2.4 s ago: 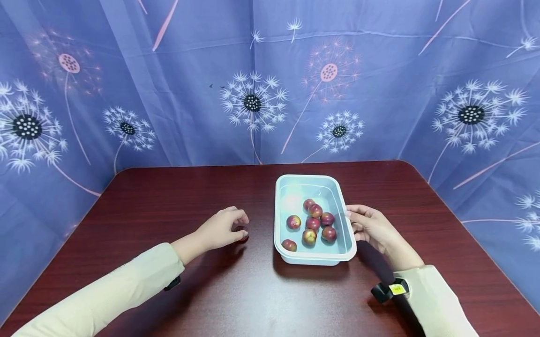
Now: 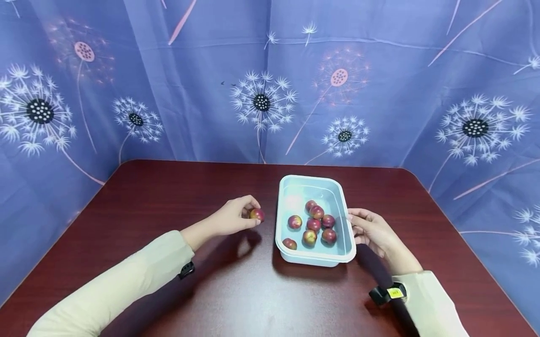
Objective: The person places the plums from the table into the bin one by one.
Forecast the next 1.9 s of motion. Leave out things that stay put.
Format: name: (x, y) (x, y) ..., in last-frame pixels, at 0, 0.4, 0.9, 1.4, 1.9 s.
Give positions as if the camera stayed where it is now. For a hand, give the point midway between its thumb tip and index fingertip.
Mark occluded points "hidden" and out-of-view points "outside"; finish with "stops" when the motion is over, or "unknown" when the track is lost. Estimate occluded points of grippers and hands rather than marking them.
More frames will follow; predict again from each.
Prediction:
red-yellow plum: (256, 215) (270, 203) (293, 195) (303, 203) (306, 210)
left hand: (262, 216) (276, 204) (298, 194) (309, 203) (310, 211)

